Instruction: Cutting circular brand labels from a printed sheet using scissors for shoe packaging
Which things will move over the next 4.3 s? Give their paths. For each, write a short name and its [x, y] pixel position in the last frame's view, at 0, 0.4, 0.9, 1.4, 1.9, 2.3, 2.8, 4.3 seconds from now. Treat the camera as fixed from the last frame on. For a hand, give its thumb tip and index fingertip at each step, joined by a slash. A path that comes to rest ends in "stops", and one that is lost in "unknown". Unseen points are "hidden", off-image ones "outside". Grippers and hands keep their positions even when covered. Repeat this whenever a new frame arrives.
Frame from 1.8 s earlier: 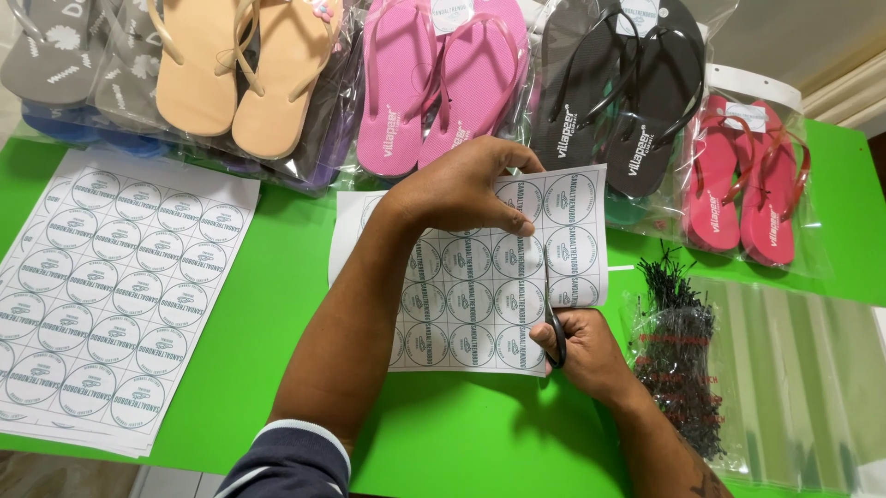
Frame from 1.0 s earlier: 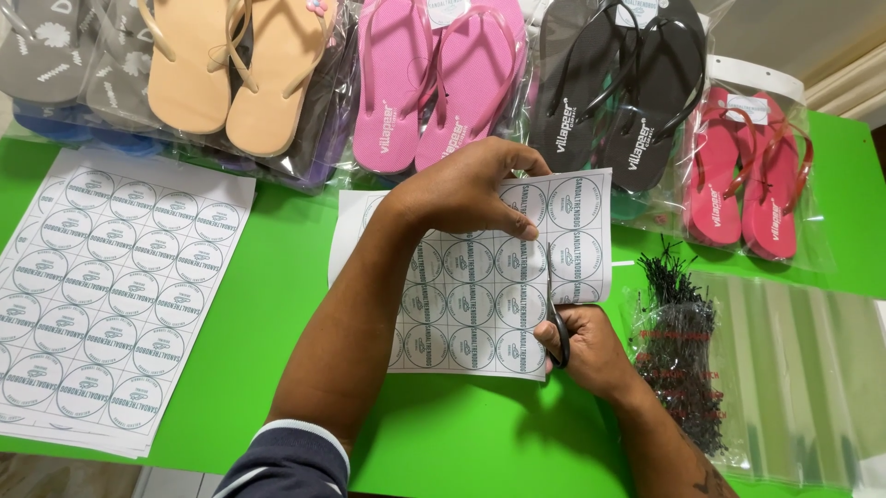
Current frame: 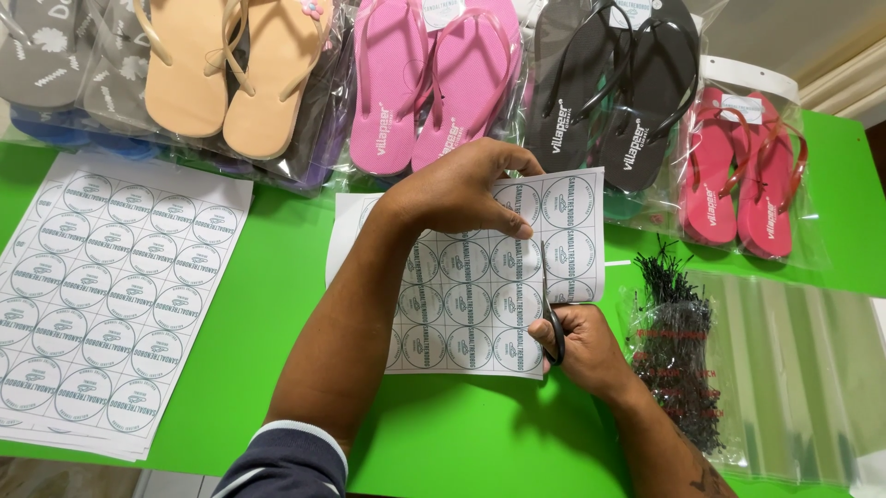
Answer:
left hand: [529, 237]/[541, 191] [528, 237]/[539, 190] [521, 230]/[516, 205] [526, 233]/[520, 207] [526, 235]/[520, 206] [526, 235]/[520, 204] [525, 239]/[519, 211] [528, 242]/[524, 220]

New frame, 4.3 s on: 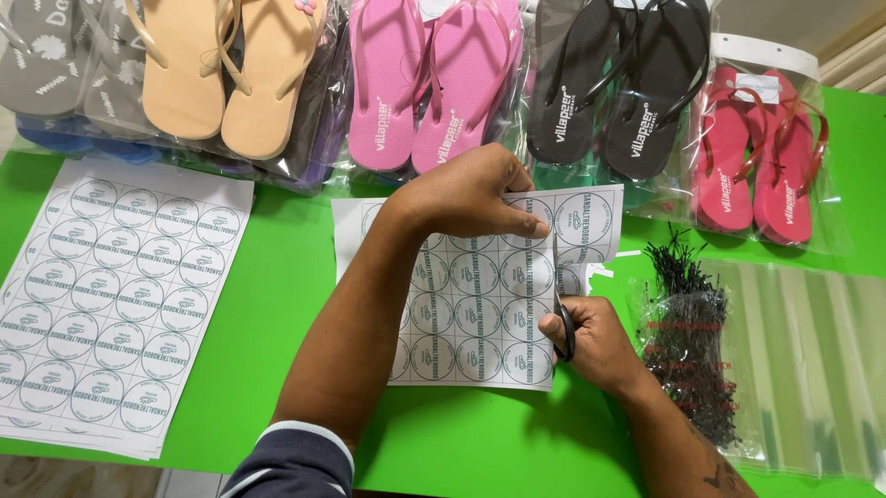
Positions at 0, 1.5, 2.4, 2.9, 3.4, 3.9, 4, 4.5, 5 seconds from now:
left hand: [532, 235]/[528, 213] [526, 233]/[525, 217] [537, 228]/[533, 216] [542, 237]/[539, 219] [545, 239]/[537, 222] [543, 237]/[537, 220] [543, 239]/[537, 220] [547, 239]/[545, 222] [548, 238]/[546, 223]

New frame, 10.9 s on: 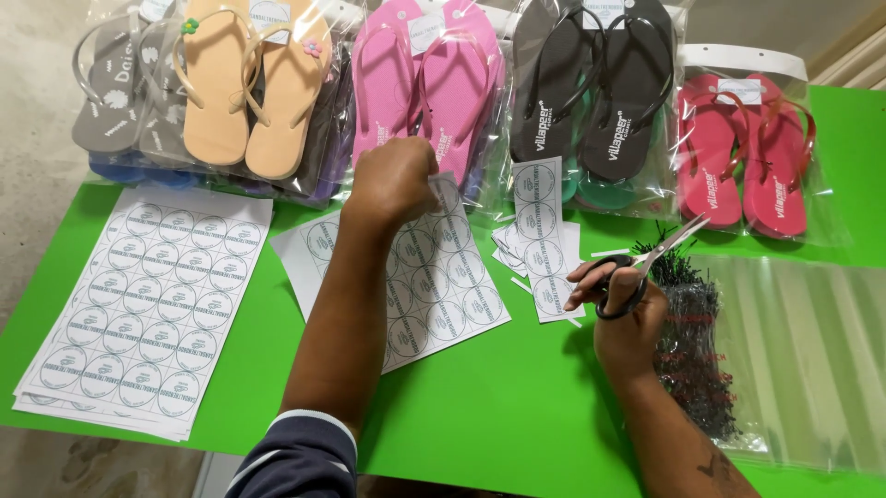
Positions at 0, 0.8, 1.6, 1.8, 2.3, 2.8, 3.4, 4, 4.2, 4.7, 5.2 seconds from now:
black-handled scissors: [638, 266] [642, 260] [600, 271] [606, 272] [639, 264] [643, 258] [544, 302] stops
printed sheet of round labels: [397, 274] [391, 291] stops
strip of four round labels: [545, 238] [547, 240] [533, 243] [520, 235] [533, 247] [517, 235] [464, 208] [505, 234] stops
left hand: [434, 209]/[434, 179] [527, 226]/[528, 210] [514, 229]/[488, 207] [526, 244]/[519, 248] [544, 257]/[541, 270] [540, 256]/[534, 267] [494, 224]/[492, 221] [527, 249]/[523, 250] [529, 252]/[524, 252] stops
right hand: [635, 268]/[583, 291] [623, 249]/[584, 258] [540, 283]/[577, 262] [546, 278]/[584, 255] [563, 264]/[600, 239] [585, 256]/[621, 233] [541, 310]/[526, 341] [524, 310]/[521, 336] [527, 311]/[536, 345] stops

